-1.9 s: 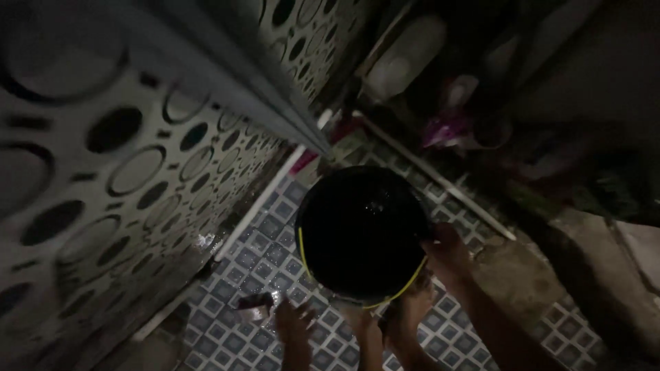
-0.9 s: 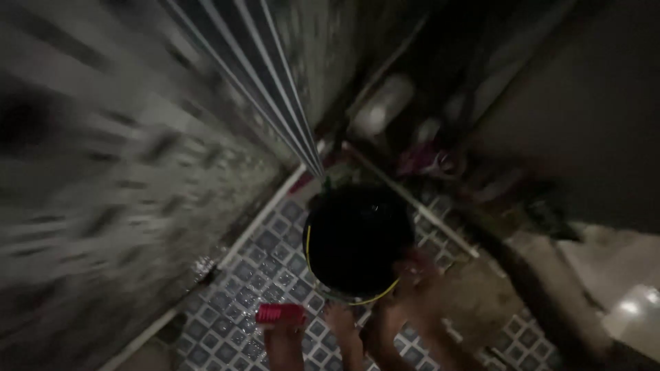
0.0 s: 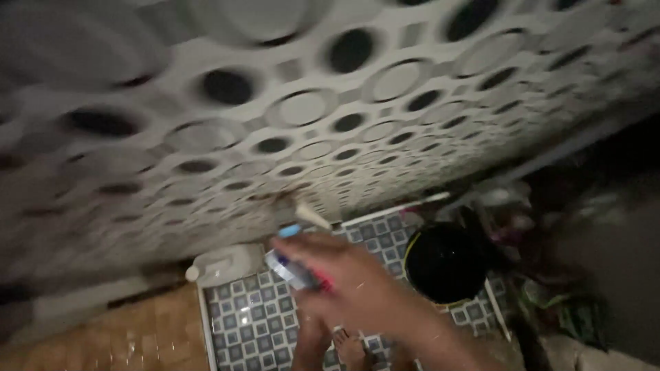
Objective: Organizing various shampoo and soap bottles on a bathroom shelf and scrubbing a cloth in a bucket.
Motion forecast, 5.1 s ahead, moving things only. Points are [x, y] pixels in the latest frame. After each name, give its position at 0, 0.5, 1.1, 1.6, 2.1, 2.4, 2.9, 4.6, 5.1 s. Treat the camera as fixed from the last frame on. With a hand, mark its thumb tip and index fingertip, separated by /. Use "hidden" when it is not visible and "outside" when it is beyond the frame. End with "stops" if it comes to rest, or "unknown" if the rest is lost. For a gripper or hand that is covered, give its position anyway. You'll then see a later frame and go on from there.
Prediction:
pink scrub brush: [321, 280] [327, 283] [330, 284] [321, 284] [307, 295] [309, 287] [363, 282] [266, 302] [269, 323]
chrome tap lever: [292, 271] [311, 246] [318, 254] [319, 267] [319, 267] [319, 267] [319, 267] [319, 267] hidden
left hand: [311, 299]/[318, 284] [315, 278]/[327, 274] [330, 281]/[324, 266] [334, 288]/[313, 277] [305, 307]/[309, 304] [307, 306]/[323, 296] [338, 294]/[343, 282] unknown
right hand: [297, 298]/[275, 238] [305, 268]/[276, 235] [319, 272]/[282, 246] [360, 288]/[355, 288] [315, 299]/[310, 305] [312, 293]/[326, 276] [344, 280]/[355, 272] [414, 316]/[417, 324] [416, 320]/[418, 316]

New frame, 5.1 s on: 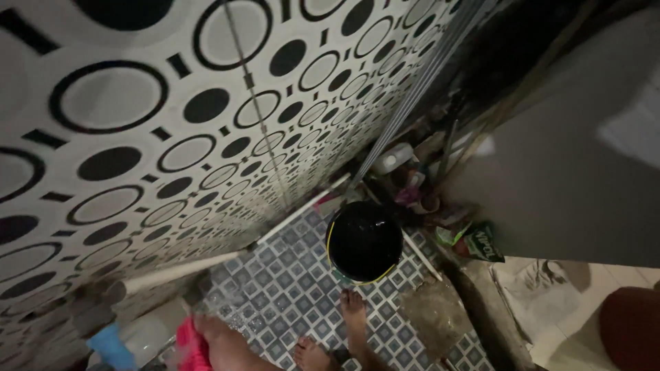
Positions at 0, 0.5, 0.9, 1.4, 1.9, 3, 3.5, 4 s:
pink scrub brush: [191, 346] [244, 316] [297, 296] [380, 267] [443, 219] [459, 164] [460, 151] [460, 151]
left hand: [210, 352]/[205, 324] [265, 310]/[255, 291] [313, 336]/[300, 332] [356, 302]/[334, 269] [363, 291]/[359, 247] [368, 295]/[365, 255] [366, 296]/[351, 262] [348, 325]/[341, 282]
right hand: [345, 295]/[346, 291] [308, 330]/[309, 321] [310, 314]/[306, 276] [372, 257]/[387, 250] [426, 213]/[417, 222] [442, 172]/[440, 178] [397, 267]/[416, 254] [386, 292]/[400, 284]

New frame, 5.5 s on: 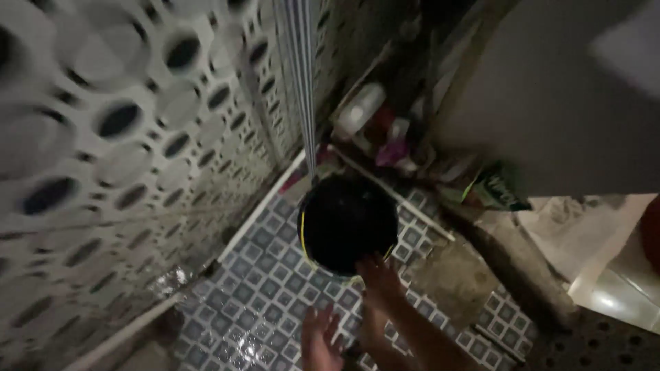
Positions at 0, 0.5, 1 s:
black bucket with yellow handle: [349, 225] [341, 218] [339, 263]
right hand: [362, 285]/[360, 261] [369, 280]/[362, 265] [352, 303]/[362, 290]

